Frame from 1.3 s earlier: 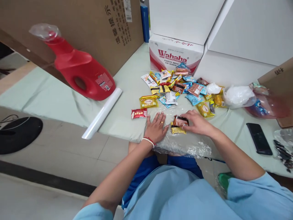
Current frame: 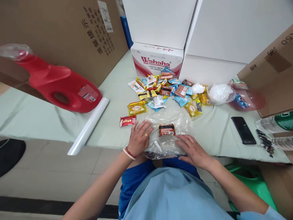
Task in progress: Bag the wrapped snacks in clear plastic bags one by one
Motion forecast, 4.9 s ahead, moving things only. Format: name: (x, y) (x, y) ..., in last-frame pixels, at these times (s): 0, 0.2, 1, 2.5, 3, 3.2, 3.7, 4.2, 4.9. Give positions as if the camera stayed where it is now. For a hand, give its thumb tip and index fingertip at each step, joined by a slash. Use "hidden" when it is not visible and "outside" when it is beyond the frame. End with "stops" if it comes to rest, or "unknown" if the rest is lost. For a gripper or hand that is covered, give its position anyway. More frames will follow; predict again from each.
brown snack packet: (167, 130) (167, 130) (167, 130) (165, 129) (159, 128) (159, 129) (161, 130) (173, 128) (161, 126)
clear plastic bag: (168, 134) (169, 133) (165, 126) (162, 130) (159, 128) (160, 129) (163, 131) (173, 129) (161, 127)
left hand: (149, 135)/(155, 128) (149, 155)/(155, 142) (144, 135)/(144, 131) (164, 133)/(169, 131) (150, 129)/(148, 128) (152, 119)/(147, 116) (159, 126)/(158, 126) (165, 134)/(172, 130) (157, 134)/(161, 133)
right hand: (180, 156)/(174, 142) (184, 149)/(179, 149) (176, 123)/(179, 124) (169, 132)/(160, 129) (162, 136)/(156, 134) (162, 136)/(156, 136) (166, 136)/(159, 138) (177, 129)/(177, 123) (162, 120)/(159, 121)

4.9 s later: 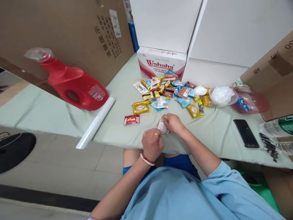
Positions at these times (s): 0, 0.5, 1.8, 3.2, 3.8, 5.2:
yellow snack packet with dark stripe: hidden (173, 127) hidden (248, 101) stops
clear plastic bag: (163, 126) (173, 128) hidden (248, 102) stops
clear plastic bag: hidden hidden hidden (175, 128) (170, 130) (173, 129)
small white wad of plastic bags: (201, 91) (201, 91) (201, 91) (176, 126) (195, 103) (199, 101)
left hand: (159, 133)/(163, 133) (177, 137)/(180, 132) (156, 134)/(157, 130) (175, 134)/(172, 129) (165, 129)/(165, 133) (165, 128)/(167, 134)
right hand: (165, 120)/(161, 121) (180, 127)/(178, 128) unknown

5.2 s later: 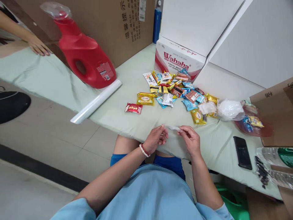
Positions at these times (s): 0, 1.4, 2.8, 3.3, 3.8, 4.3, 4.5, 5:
clear plastic bag: (173, 128) (174, 136) (171, 131) (178, 131) (180, 132) (180, 130) (176, 129) (169, 135)
left hand: (166, 125)/(166, 132) (170, 137)/(166, 134) (163, 131)/(158, 130) (168, 132)/(163, 132) (180, 137)/(177, 135) (160, 120)/(155, 121) (157, 120)/(154, 121) (156, 129)/(155, 129)
right hand: (180, 130)/(179, 128) (181, 132)/(181, 134) (185, 136)/(185, 136) (192, 134)/(193, 134) (186, 137)/(184, 134) (211, 133)/(210, 128) (206, 127)/(204, 126) (179, 129)/(178, 132)

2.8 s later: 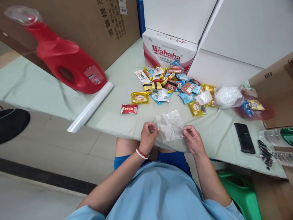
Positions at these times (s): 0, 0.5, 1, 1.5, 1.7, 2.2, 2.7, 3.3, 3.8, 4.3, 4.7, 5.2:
clear plastic bag: (170, 126) (178, 126) (178, 127) (176, 126) (172, 125) (165, 132) (161, 128) (176, 128) (169, 126) (172, 126) (167, 129) (167, 129)
brown snack packet: (172, 86) (172, 86) (172, 86) (172, 86) (172, 86) (172, 86) (172, 86) (172, 86) (172, 86) (172, 86) (172, 86) (177, 80)
left hand: (161, 128)/(156, 128) (166, 129)/(162, 128) (178, 132)/(175, 130) (154, 117)/(150, 119) (152, 118)/(149, 120) (152, 127)/(152, 127) (141, 119)/(143, 126) (158, 133)/(153, 133) (145, 121)/(140, 119) (159, 127)/(160, 117) (157, 128)/(158, 117) (158, 128)/(158, 117)
right hand: (184, 130)/(184, 130) (191, 128)/(192, 127) (185, 131)/(183, 128) (209, 124)/(208, 119) (204, 118)/(202, 118) (176, 124)/(177, 127) (185, 128)/(185, 128) (202, 125)/(201, 127) (191, 123)/(191, 127) (185, 134)/(187, 126) (191, 109)/(191, 107) (175, 85)/(178, 74)

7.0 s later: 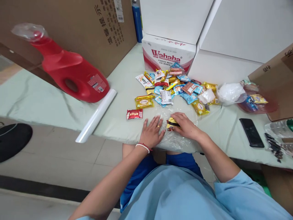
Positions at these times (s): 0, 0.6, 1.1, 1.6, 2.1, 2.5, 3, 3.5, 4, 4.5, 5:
clear plastic bag: (176, 133) (176, 133) (176, 133) (176, 133) (179, 128) (180, 123) (177, 122) (176, 123) (178, 121) (185, 123) (181, 122)
left hand: (165, 130)/(164, 119) (164, 130)/(160, 117) (164, 130)/(160, 117) (160, 131)/(163, 122) (155, 145)/(159, 138) (157, 130)/(157, 132) (155, 120)/(154, 128) (157, 125)/(155, 124) (170, 133)/(175, 127) (172, 130)/(179, 124) (172, 130)/(178, 125)
right hand: (174, 128)/(169, 115) (176, 129)/(171, 118) (172, 130)/(167, 119) (176, 135)/(174, 119) (192, 148)/(187, 147) (192, 132)/(191, 134) (184, 129)/(185, 125) (182, 121)/(183, 123) (180, 121)/(181, 120) (176, 110)/(173, 103) (174, 110)/(174, 111)

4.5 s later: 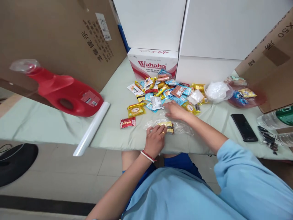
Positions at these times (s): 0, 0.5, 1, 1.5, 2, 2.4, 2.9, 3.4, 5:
clear plastic bag: (171, 126) (168, 126) (162, 129) (162, 128) (160, 128) (161, 126) (163, 125) (159, 127) (161, 127)
yellow snack packet with dark stripe: (167, 127) (166, 128) (160, 128) (161, 128) (158, 128) (162, 128) (160, 125) stops
left hand: (163, 135)/(170, 127) (164, 134)/(169, 128) (158, 132)/(163, 128) (159, 120)/(160, 121) (152, 124)/(152, 120) (160, 125)/(155, 109) (159, 123)/(158, 114) (146, 119)/(147, 118) (147, 120)/(145, 125)
right hand: (166, 114)/(164, 108) (164, 115)/(164, 115) (163, 129)/(160, 128) (163, 129)/(160, 126) (163, 130)/(158, 128) (164, 124)/(164, 126) (161, 130)/(159, 131) (161, 130)/(158, 128) (161, 130)/(156, 128)

